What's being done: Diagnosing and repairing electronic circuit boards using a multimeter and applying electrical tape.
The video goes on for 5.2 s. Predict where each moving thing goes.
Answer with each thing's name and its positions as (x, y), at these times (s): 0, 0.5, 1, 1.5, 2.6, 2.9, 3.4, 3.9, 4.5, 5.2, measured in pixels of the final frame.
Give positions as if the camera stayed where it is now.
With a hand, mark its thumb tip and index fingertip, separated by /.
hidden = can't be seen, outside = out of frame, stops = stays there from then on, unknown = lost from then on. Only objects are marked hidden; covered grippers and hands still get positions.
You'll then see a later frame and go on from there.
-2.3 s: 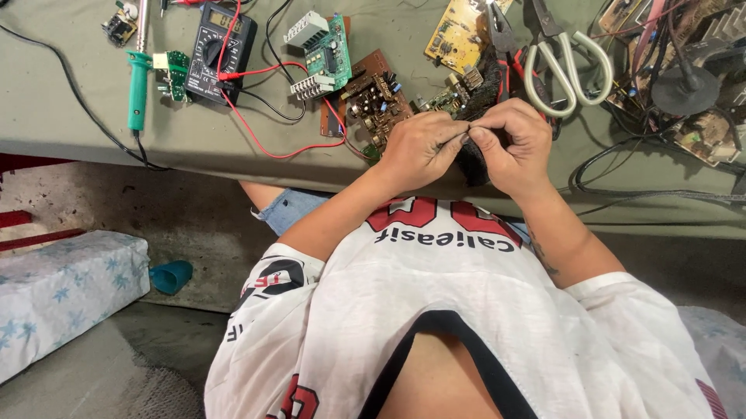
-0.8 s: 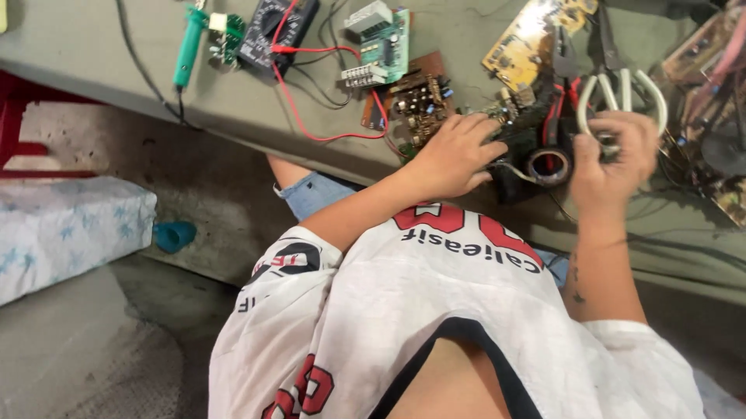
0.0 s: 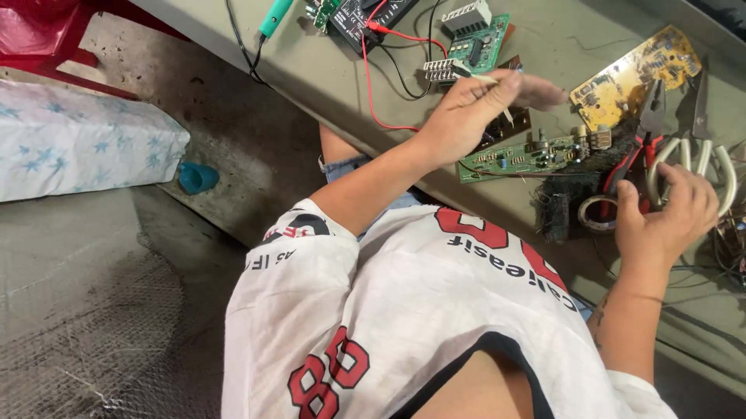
large circuit board, brown top and green underside: (508, 112) (497, 185) (506, 208) (631, 123) (616, 79) stops
red multimeter probe: hidden hidden hidden hidden hidden hidden hidden hidden outside (494, 23)
black multimeter probe: hidden hidden hidden hidden hidden hidden hidden hidden outside (467, 50)
left hand: (517, 79)/(559, 93) (542, 117)/(571, 154) (562, 130)/(599, 106) (563, 173)/(576, 126) (433, 111)/(426, 89) (415, 104)/(418, 84) (383, 5)/(372, 8) unknown
right hand: (621, 178)/(656, 170) (579, 212)/(659, 165) (517, 226)/(535, 200) (602, 159)/(632, 139) (628, 121)/(676, 86) (619, 152)/(647, 130) (614, 180)/(616, 173) (549, 182)/(552, 177) (551, 191)/(552, 188) (556, 186)/(573, 167)

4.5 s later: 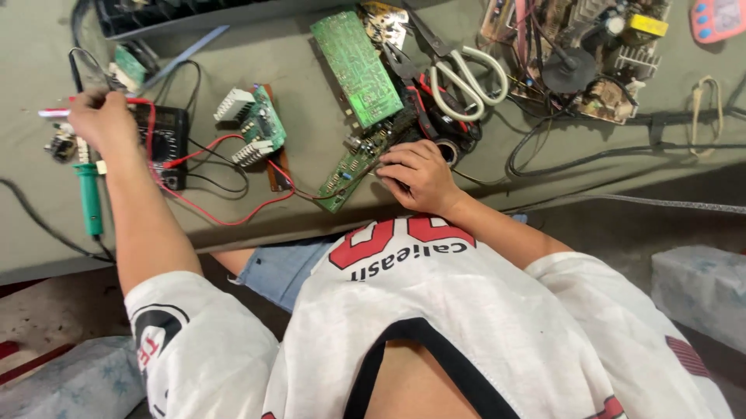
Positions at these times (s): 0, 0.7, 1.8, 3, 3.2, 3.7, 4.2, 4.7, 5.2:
red multimeter probe: (103, 101) (217, 114) (287, 180) (321, 157) (378, 198) (355, 223) (189, 175) (327, 126) (348, 125)
black multimeter probe: (89, 99) (218, 145) (436, 123) (470, 132) (491, 120) (484, 119) (474, 120) (432, 102) (438, 102)
left hand: (112, 96)/(110, 86) (249, 136)/(244, 129) (301, 184)/(310, 179) (325, 174)/(326, 145) (390, 230)/(379, 193) (356, 229)/(357, 211) (218, 186)/(242, 165) (326, 142)/(321, 124) (347, 132)/(349, 123)
right hand: (380, 175)/(379, 172) (378, 170)/(372, 151) (426, 112)/(430, 111) (449, 123)/(444, 118) (476, 101)/(476, 98) (454, 105)/(464, 100) (501, 104)/(473, 75) (460, 93)/(434, 96) (423, 95)/(410, 85)

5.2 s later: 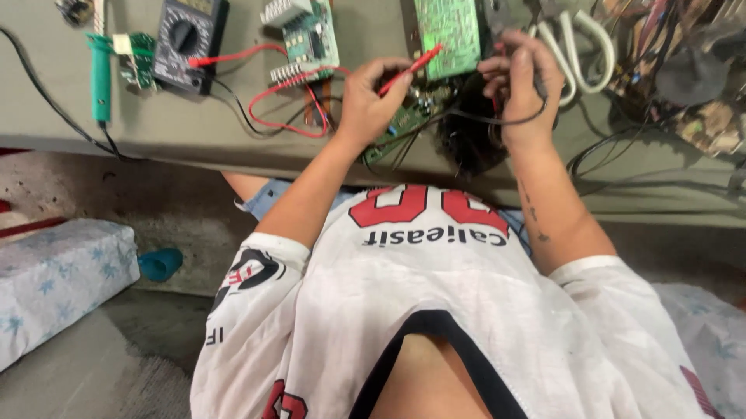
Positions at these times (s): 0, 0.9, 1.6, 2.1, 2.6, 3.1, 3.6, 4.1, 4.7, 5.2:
red multimeter probe: (411, 70) (417, 73) (418, 69) (407, 51) (414, 61) stops
black multimeter probe: (530, 72) (520, 88) (493, 86) (489, 82) (488, 80) (481, 76) stops
left hand: (408, 79)/(412, 68) (409, 80)/(418, 64) (417, 86)/(417, 63) (396, 65)/(404, 49) (407, 73)/(406, 59) (404, 81)/(411, 70) stops
right hand: (519, 58)/(503, 41) (514, 76)/(490, 62) (484, 73)/(482, 62) (483, 73)/(483, 61) (484, 73)/(485, 67) (474, 71)/(473, 67) stops

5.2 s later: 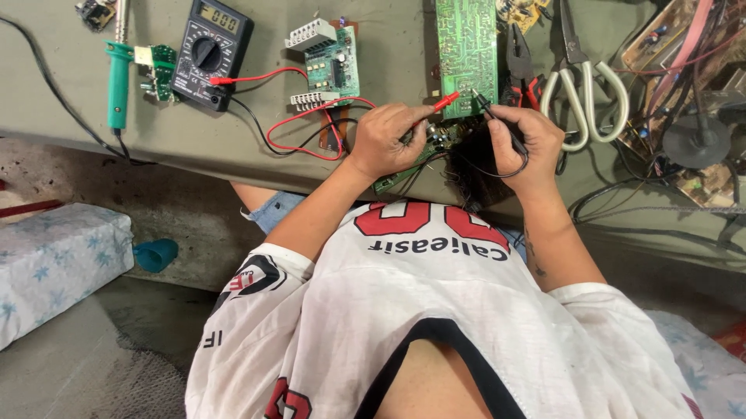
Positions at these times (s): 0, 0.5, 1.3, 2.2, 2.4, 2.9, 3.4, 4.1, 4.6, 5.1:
red multimeter probe: (436, 108) (434, 105) (436, 104) (438, 106) (439, 105) (437, 105) (438, 106) (447, 119) (475, 143) (468, 136)
black multimeter probe: (498, 122) (496, 119) (499, 120) (500, 119) (500, 118) (501, 119) (499, 121) (521, 120) (508, 124) (516, 116)
left hand: (422, 121)/(433, 111) (417, 119)/(428, 108) (423, 121)/(433, 110) (422, 121)/(432, 112) (422, 120)/(432, 111) (420, 123)/(431, 113) (423, 121)/(433, 112) (434, 134)/(446, 124) (476, 156)/(487, 150) (482, 189)/(491, 170)
right hand: (494, 117)/(491, 110) (491, 119)/(494, 106) (491, 117)/(492, 105) (490, 118)/(494, 104) (490, 119)/(494, 104) (493, 118)/(494, 106) (492, 119)/(492, 108) (502, 121)/(502, 104) (482, 141)/(486, 132) (491, 136)/(494, 129)

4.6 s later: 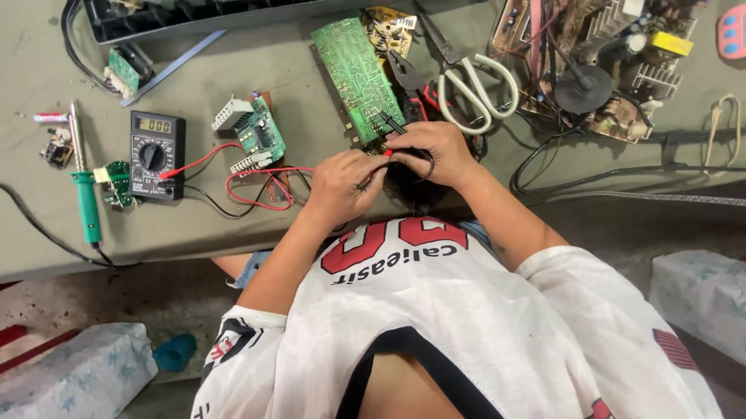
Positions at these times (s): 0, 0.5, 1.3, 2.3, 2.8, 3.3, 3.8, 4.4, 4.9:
red multimeter probe: (380, 157) (376, 153) (328, 148) (337, 142) stops
left hand: (382, 167)/(389, 160) (405, 192)/(405, 175) (343, 139)/(347, 130) (348, 128)/(348, 126) stops
right hand: (389, 153)/(388, 145) (395, 147)/(396, 140) (404, 143)/(389, 129) (394, 139)/(389, 132) stops

